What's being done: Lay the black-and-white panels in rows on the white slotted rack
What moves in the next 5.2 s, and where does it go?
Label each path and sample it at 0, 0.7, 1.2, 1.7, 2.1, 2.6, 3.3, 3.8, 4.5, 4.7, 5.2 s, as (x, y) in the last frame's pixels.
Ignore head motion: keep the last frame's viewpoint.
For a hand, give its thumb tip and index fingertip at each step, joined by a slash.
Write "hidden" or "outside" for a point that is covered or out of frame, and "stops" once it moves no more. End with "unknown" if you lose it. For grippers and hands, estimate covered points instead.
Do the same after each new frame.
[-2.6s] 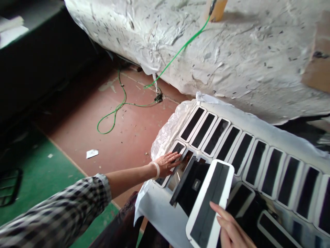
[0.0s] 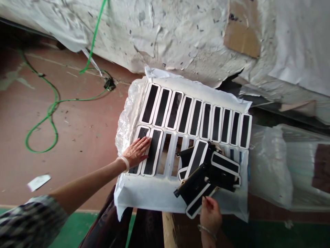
black-and-white panel: (200, 200) (200, 200) (200, 199) (186, 176) (173, 154) (170, 153) (167, 153) stops
black-and-white panel: (196, 160) (196, 160) (196, 160) (196, 160) (196, 160) (196, 160) (196, 160) (198, 159) (183, 191) (189, 193) (190, 173)
left hand: (147, 154)/(151, 142) (147, 155)/(151, 143) (150, 162)/(153, 144) (151, 165)/(157, 147) (153, 164)/(159, 152) (156, 161)/(159, 151) (159, 157)/(162, 149) (161, 159)/(164, 149) (161, 159)/(165, 151) (161, 159)/(165, 151) (165, 161)/(167, 150)
right hand: (204, 196)/(205, 196) (205, 176)/(201, 170) (198, 191)/(207, 195) unknown

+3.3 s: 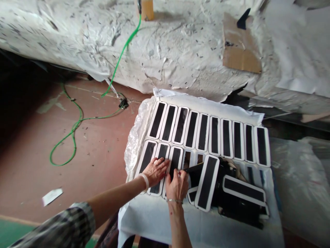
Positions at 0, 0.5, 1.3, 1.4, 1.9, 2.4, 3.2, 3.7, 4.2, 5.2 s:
black-and-white panel: (207, 182) (208, 177) (193, 216) (198, 219) (199, 193) (196, 187) (213, 183) (198, 180) (194, 184) (192, 174)
left hand: (166, 173)/(169, 165) (168, 175)/(171, 165) (168, 176)/(172, 166) (168, 176)/(172, 167) (173, 179)/(174, 166) (183, 176)/(181, 165) (201, 183)/(194, 175) unknown
right hand: (171, 173)/(176, 170) (201, 180)/(217, 180) (203, 244)/(200, 204) (209, 229)/(189, 206) (206, 196)/(190, 189) (207, 191)/(186, 180) (219, 177)/(202, 176) (201, 169)/(188, 171) (191, 181)/(185, 181) (195, 165)/(184, 162)

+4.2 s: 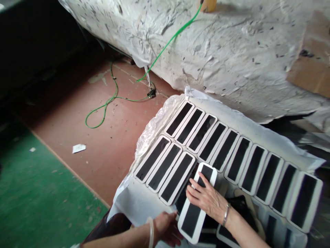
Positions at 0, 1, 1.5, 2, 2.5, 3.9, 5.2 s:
black-and-white panel: (197, 202) (199, 191) (196, 189) (200, 194) stops
black-and-white panel: (217, 234) (217, 234) (217, 234) outside hidden outside outside
black-and-white panel: hidden hidden (263, 222) (263, 222) (263, 222) (263, 222) (246, 201)
left hand: (182, 207)/(181, 228) (188, 201)/(184, 198) (181, 191)/(177, 189) (183, 192)/(192, 185) (184, 194)/(192, 185) (189, 199)/(196, 185) (220, 187)/(214, 183)
right hand: (193, 197)/(186, 193) (203, 181)/(193, 173) (196, 188)/(200, 181) (197, 213)/(203, 197) (247, 219)/(250, 208) outside/(253, 217) outside

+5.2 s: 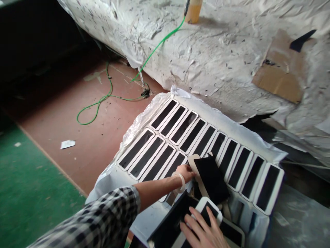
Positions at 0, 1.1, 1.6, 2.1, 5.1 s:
black-and-white panel: (195, 226) (196, 229) (192, 197) (183, 189) (194, 184)
black-and-white panel: (209, 179) (198, 149) (140, 171) hidden (224, 246)
left hand: (195, 174)/(191, 172) (177, 132)/(175, 129) (129, 150)/(135, 148) unknown
right hand: (185, 239)/(182, 224) (199, 230)/(186, 213) (199, 191)/(184, 183) (189, 185)/(176, 180) (191, 247)/(194, 229)

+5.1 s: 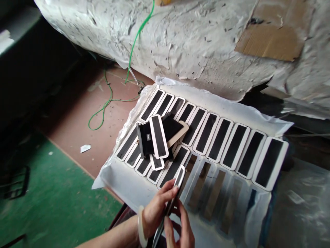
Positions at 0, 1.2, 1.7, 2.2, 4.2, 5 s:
black-and-white panel: (170, 203) (195, 189) (190, 180) (187, 177) (182, 186) (182, 186)
black-and-white panel: (156, 137) (156, 137) (156, 137) (156, 137) hidden (209, 191)
left hand: (175, 188)/(178, 189) (178, 189)/(182, 178) (170, 178)/(175, 175) (169, 175)/(174, 168) (194, 177)/(200, 157) (194, 177)/(200, 162)
right hand: (168, 215)/(175, 202) (199, 184)/(201, 185) (192, 177)/(194, 180) (187, 176)/(191, 188) unknown

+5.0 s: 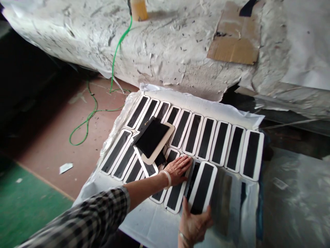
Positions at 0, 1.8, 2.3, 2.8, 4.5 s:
black-and-white panel: (202, 192) (192, 195) stops
black-and-white panel: (154, 140) (148, 139) (180, 175) (215, 214) (212, 199)
right hand: (186, 197)/(210, 206) (163, 149)/(167, 153) unknown

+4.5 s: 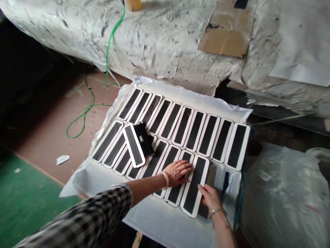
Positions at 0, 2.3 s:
black-and-white panel: (195, 185) (188, 192)
black-and-white panel: (136, 145) (205, 177)
right hand: (199, 185)/(198, 189) (196, 195)/(218, 179)

